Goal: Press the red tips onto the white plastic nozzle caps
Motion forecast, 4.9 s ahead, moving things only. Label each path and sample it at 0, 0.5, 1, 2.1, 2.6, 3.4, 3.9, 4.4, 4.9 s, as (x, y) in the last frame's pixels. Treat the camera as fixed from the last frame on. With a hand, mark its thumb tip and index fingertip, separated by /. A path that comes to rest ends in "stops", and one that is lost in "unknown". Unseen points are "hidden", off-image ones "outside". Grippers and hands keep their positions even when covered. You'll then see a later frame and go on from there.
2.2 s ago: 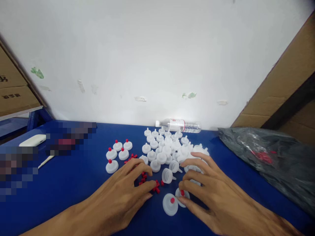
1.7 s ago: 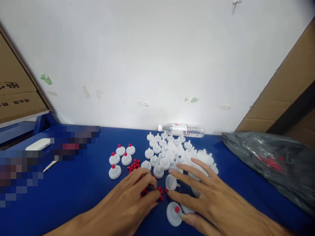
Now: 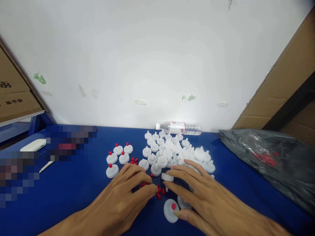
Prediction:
white plastic nozzle cap: (167, 178) (174, 175) (175, 184) (178, 197) (184, 193) (192, 188) (171, 181) (170, 183) (170, 183)
small red tip: hidden hidden hidden (161, 191) (160, 213) (179, 184) (170, 172) (172, 178) (172, 178)
left hand: (148, 190)/(159, 195) (151, 193)/(157, 193) (148, 188)/(158, 189) (149, 194)/(159, 192) (157, 212)/(161, 218) (144, 185)/(154, 186) (145, 186)/(160, 180) (146, 187)/(160, 178) (146, 187)/(162, 180)
right hand: (174, 211)/(165, 187) (192, 192)/(175, 194) (174, 205)/(168, 189) (185, 204)/(175, 194) unknown

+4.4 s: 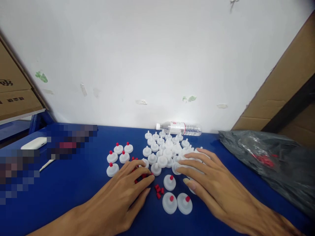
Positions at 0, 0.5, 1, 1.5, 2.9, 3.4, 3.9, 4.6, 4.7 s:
white plastic nozzle cap: (177, 168) (179, 170) (179, 170) (186, 169) (177, 222) hidden hidden (184, 179) (183, 181)
small red tip: hidden hidden hidden hidden (160, 215) (159, 227) (161, 223) (184, 175) (184, 176)
left hand: (146, 186)/(160, 177) (146, 186)/(162, 180) (147, 191)/(162, 182) (143, 182)/(153, 189) (164, 222)/(165, 217) (163, 232)/outside (159, 224)/(163, 220) (146, 188)/(162, 182) (146, 188)/(161, 182)
right hand: (187, 180)/(176, 173) (184, 180)/(174, 173) (183, 180)/(176, 174) (193, 174)/(185, 164) (175, 216)/(177, 217) unknown

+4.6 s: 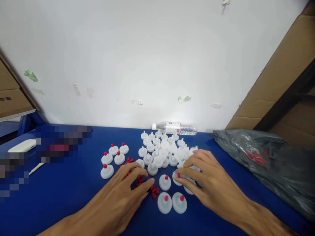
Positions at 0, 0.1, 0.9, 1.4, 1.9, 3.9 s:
white plastic nozzle cap: (190, 187) (190, 187) (190, 186) (190, 176) (189, 185) (175, 212)
left hand: (141, 189)/(157, 183) (141, 189)/(156, 183) (141, 191)/(154, 187) (139, 189)/(144, 194) (140, 187)/(150, 185) (153, 215)/(159, 212)
right hand: (178, 177)/(176, 175) (178, 177)/(175, 174) (189, 191)/(192, 189) (190, 183)/(186, 171) (186, 192)/(180, 176) (178, 214)/(166, 205)

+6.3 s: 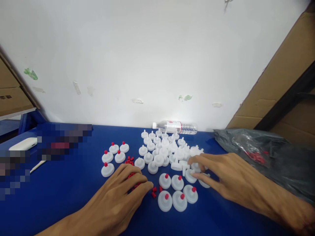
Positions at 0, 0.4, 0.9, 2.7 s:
white plastic nozzle cap: (191, 176) (193, 174) (182, 178) (191, 182)
small red tip: hidden hidden (153, 194) (176, 186)
left hand: (143, 188)/(155, 188) (142, 189)/(152, 192) (144, 193)/(155, 195) (147, 200)/(155, 197)
right hand: (194, 174)/(188, 166) (195, 170)/(196, 174) (187, 186)/(179, 183) (197, 184)/(185, 181)

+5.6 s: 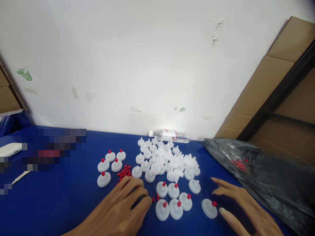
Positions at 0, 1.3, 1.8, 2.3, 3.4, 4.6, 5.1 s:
white plastic nozzle cap: (195, 186) (164, 201) hidden hidden (202, 189) stops
white plastic nozzle cap: hidden hidden hidden hidden (195, 162) (179, 204) (176, 207)
small red tip: hidden hidden (148, 212) hidden (205, 184) stops
left hand: (143, 202)/(150, 208) (143, 200)/(154, 198) (152, 215)/(148, 211) (152, 199)/(154, 192) (145, 196)/(155, 195) (145, 200)/(161, 196) (155, 219)/(161, 207)
right hand: (218, 211)/(210, 191) (165, 211)/(162, 202) unknown

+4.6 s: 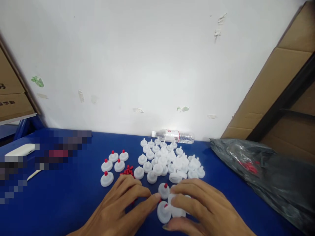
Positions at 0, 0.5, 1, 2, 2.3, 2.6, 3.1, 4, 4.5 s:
white plastic nozzle cap: (178, 207) (175, 209) (172, 211) (207, 172) stops
white plastic nozzle cap: hidden hidden (195, 163) (195, 163) (195, 163) (202, 161) (198, 164) (158, 192) (157, 203)
small red tip: hidden (157, 218) (158, 212) hidden hidden hidden (208, 168) stops
small red tip: hidden hidden hidden hidden hidden hidden hidden (145, 190) (145, 197)
left hand: (145, 201)/(161, 198) (155, 221)/(162, 209) (152, 211)/(160, 212) (136, 187)/(140, 185) (136, 189)/(140, 190) (131, 186)/(139, 191) (128, 184)/(140, 189) (142, 193)/(151, 186) (140, 200)/(149, 208)

